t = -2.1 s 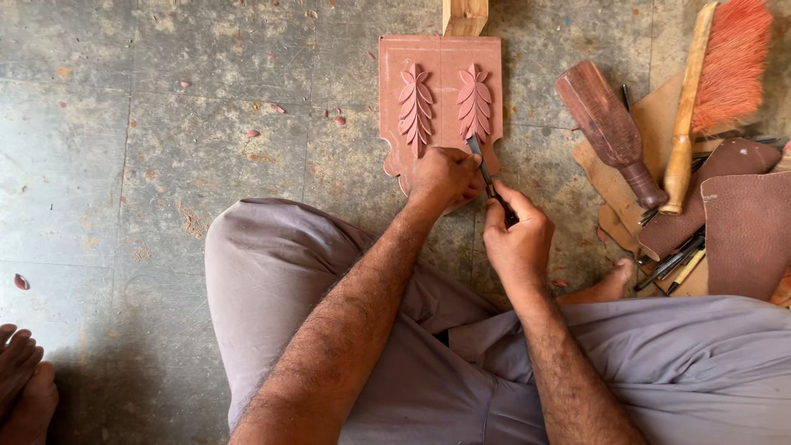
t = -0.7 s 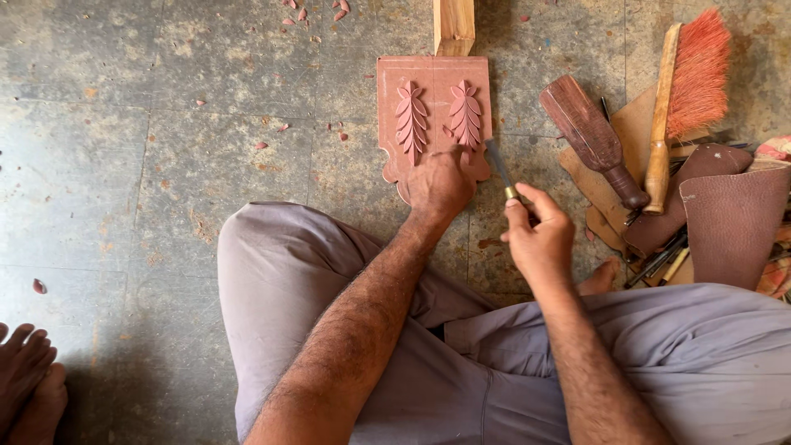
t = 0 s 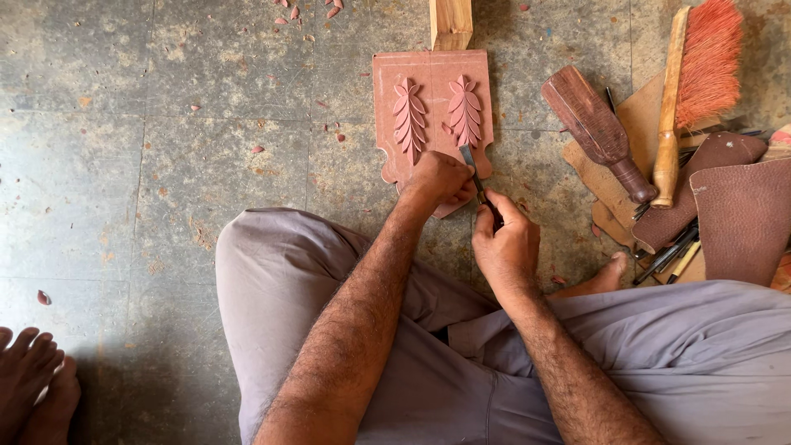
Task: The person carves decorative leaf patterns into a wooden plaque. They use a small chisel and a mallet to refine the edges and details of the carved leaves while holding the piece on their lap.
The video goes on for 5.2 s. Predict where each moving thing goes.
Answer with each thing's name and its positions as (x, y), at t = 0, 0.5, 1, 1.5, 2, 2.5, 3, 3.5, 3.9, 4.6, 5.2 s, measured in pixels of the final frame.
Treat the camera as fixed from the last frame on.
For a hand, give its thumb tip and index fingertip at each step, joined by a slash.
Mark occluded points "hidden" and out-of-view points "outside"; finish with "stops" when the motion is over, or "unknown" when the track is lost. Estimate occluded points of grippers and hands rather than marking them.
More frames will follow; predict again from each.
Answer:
small chisel with dark handle and brass ferrule: (482, 194) (482, 190) (484, 187) (495, 173) (503, 124) (506, 188) (487, 189) (487, 180) (491, 182) (503, 134) (492, 192)
left hand: (471, 169)/(470, 179) (472, 167)/(470, 178) (472, 164)/(471, 175) (478, 153)/(467, 178) (480, 139)/(455, 176) (456, 161)/(453, 161) (477, 168)/(472, 180) (477, 163)/(471, 173) (481, 161)/(476, 172) (463, 152)/(461, 147) (473, 152)/(452, 106)
right hand: (484, 208)/(488, 191) (485, 206)/(489, 189) (487, 203)/(491, 186) (502, 185)/(500, 169) (513, 128)/(509, 124) (510, 200)/(510, 183) (492, 199)/(493, 186) (492, 191)/(493, 177) (497, 193)/(498, 179) (508, 143)/(510, 129) (495, 205)/(497, 189)

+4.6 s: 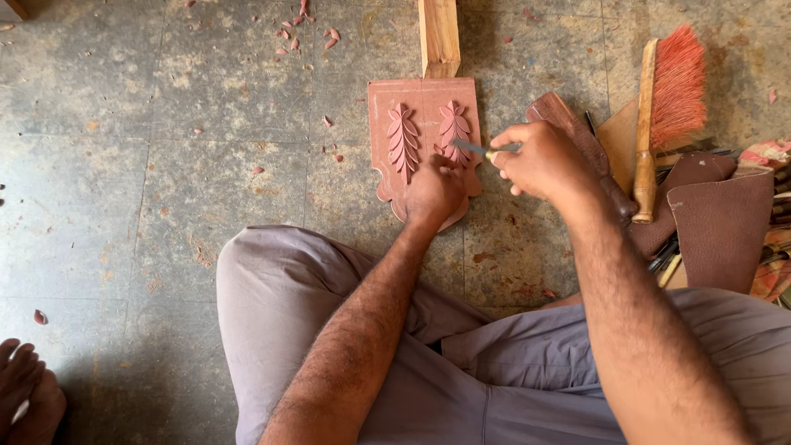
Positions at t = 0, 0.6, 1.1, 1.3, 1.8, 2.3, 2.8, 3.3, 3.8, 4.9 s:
small chisel with dark handle and brass ferrule: (492, 155) (483, 209) (483, 209) (483, 209) (485, 207) (485, 202) (492, 193) (509, 165) (516, 118) (494, 205)
left hand: (455, 171)/(453, 167) (464, 171)/(443, 129) (472, 187)/(415, 114) (472, 186)/(419, 115) (475, 185)/(417, 114) (473, 181)/(416, 113) (477, 171)/(415, 111) (480, 157)/(412, 113) (460, 151)/(415, 114) (476, 187)/(423, 113)
right hand: (497, 163)/(499, 150) (486, 221)/(488, 206) (484, 219)/(488, 204) (485, 219)/(489, 206) (487, 216)/(491, 202) (489, 213)/(490, 200) (498, 201)/(498, 188) (517, 169)/(512, 162) (526, 128)/(521, 115) (499, 214)/(498, 201)

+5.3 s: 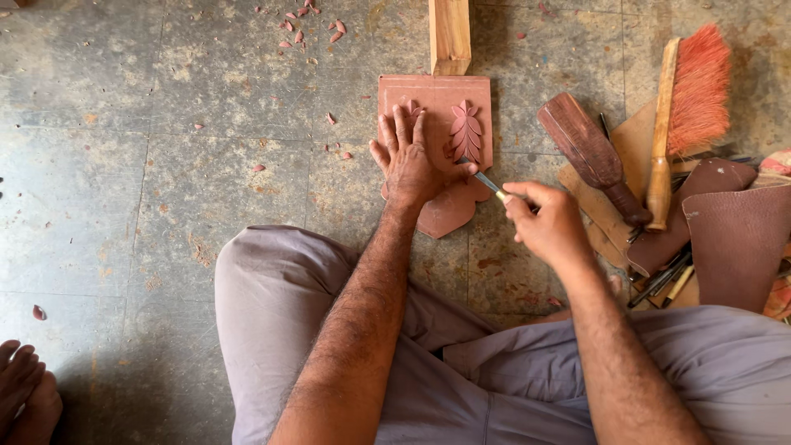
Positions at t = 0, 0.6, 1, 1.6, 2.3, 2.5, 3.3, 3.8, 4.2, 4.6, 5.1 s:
small chisel with dark handle and brass ferrule: (502, 195) (531, 192) (504, 208) (488, 212) (492, 207) (494, 206) (496, 198) (507, 186) (514, 167) (511, 152) (504, 153)
left hand: (474, 176)/(416, 114) (445, 183)/(456, 163) (433, 193)/(433, 188) (472, 182)/(471, 191) (475, 181)/(471, 188) (475, 180)/(473, 187) (477, 175)/(475, 184) (481, 170)/(470, 183) (487, 161)/(469, 185) (475, 156)/(470, 196) (471, 165)/(461, 198)
right hand: (509, 203)/(505, 186) (532, 203)/(535, 186) (503, 224)/(507, 205) (490, 225)/(493, 206) (495, 221)/(496, 202) (497, 220)/(498, 201) (499, 209)/(501, 192) (514, 198)/(509, 185) (527, 180)/(525, 167) (524, 155)/(519, 145) (518, 155)/(513, 149)

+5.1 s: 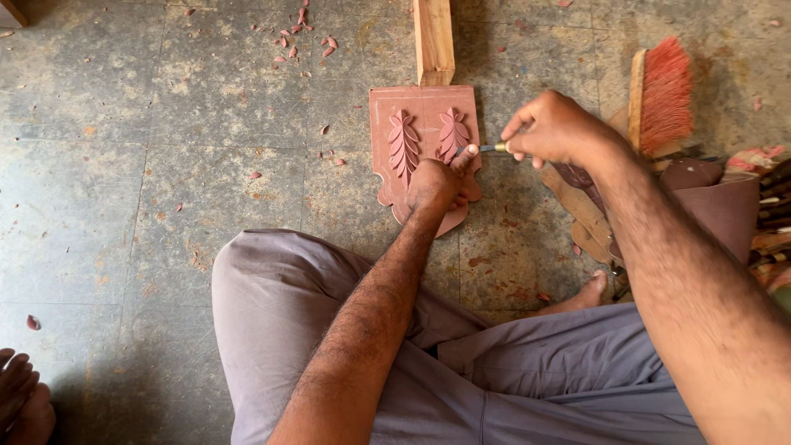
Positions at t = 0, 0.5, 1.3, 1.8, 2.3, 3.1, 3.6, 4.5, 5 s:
small chisel with dark handle and brass ferrule: (501, 147) (520, 134) (502, 199) (501, 198) (504, 196) (508, 190) (510, 189) (512, 181) (512, 167)
left hand: (468, 163)/(459, 195) (472, 169)/(455, 172) (481, 177)/(482, 189) (482, 179)/(483, 191) (480, 175)/(482, 186) (486, 172)/(487, 185) (486, 171)/(488, 184) (487, 167)/(489, 179) (485, 159)/(489, 173)
right hand: (514, 149)/(508, 144) (526, 145)/(525, 127) (507, 209)/(508, 196) (508, 207)/(506, 195) (510, 203)/(509, 191) (515, 197)/(514, 187) (516, 196)/(516, 185) (520, 186)/(519, 177) (522, 173)/(519, 165)

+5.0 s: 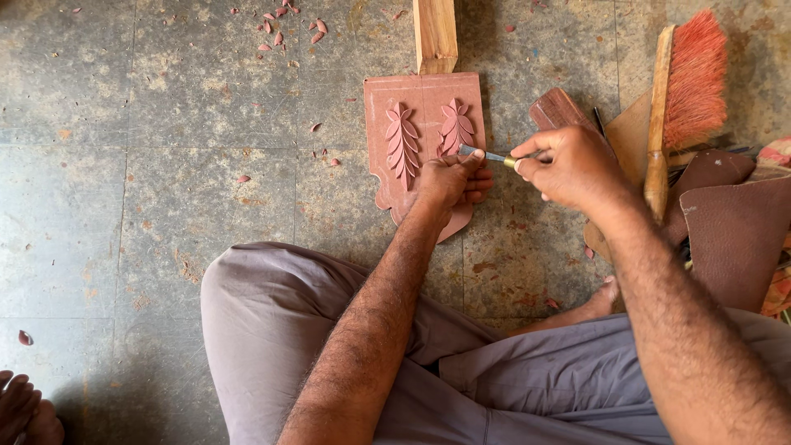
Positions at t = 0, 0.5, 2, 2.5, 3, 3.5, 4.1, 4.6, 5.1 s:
small chisel with dark handle and brass ferrule: (509, 162) (504, 153) (519, 198) (492, 193) (496, 187) (499, 191) (514, 167) (487, 196) (484, 198)
left hand: (480, 151)/(485, 165) (474, 149)/(484, 156) (459, 171)/(457, 170) (466, 171)/(472, 183) (468, 167)/(472, 182) (471, 170)/(473, 184) (462, 186)/(458, 164) (460, 182)/(460, 194) (467, 176)/(467, 187)
right hand: (520, 169)/(517, 160) (513, 160)/(511, 153) (524, 209)/(525, 194) (497, 202)/(495, 190) (507, 196)/(503, 183) (506, 200)/(504, 186) (519, 177)/(518, 163) (491, 206)/(490, 192) (488, 205)/(487, 195)

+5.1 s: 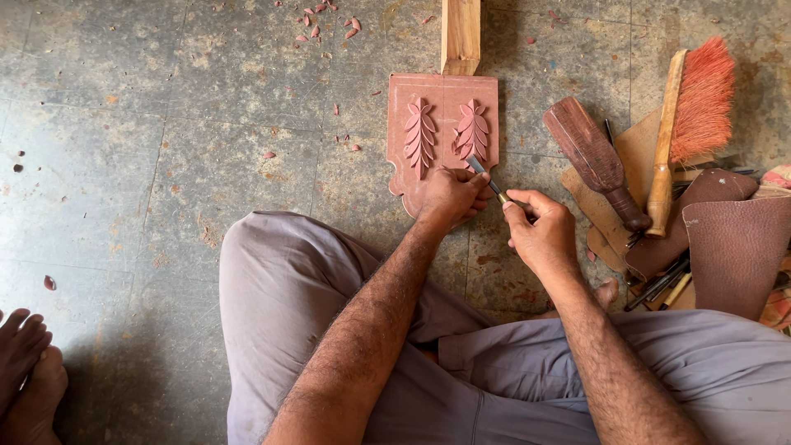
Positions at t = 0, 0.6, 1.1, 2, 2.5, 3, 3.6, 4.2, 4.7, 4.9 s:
small chisel with dark handle and brass ferrule: (503, 198) (510, 195) (514, 187) (520, 186) (519, 182) (541, 161) (558, 161) (551, 129) (545, 137) (546, 141)
left hand: (487, 174)/(486, 186) (492, 172)/(490, 186) (495, 167)/(489, 192) (478, 168)/(468, 179) (498, 163)/(496, 184) (490, 146)/(480, 151) (486, 221)/(464, 228) (502, 239)/(490, 221) (498, 229)/(490, 217) (491, 231)/(479, 226)
right hand: (506, 205)/(507, 194) (516, 203)/(516, 192) (519, 194)/(519, 182) (525, 193)/(526, 182) (523, 189)/(524, 177) (548, 170)/(547, 159) (564, 169)/(564, 159) (555, 140)/(551, 133) (553, 146)/(550, 138) (554, 151)/(551, 143)

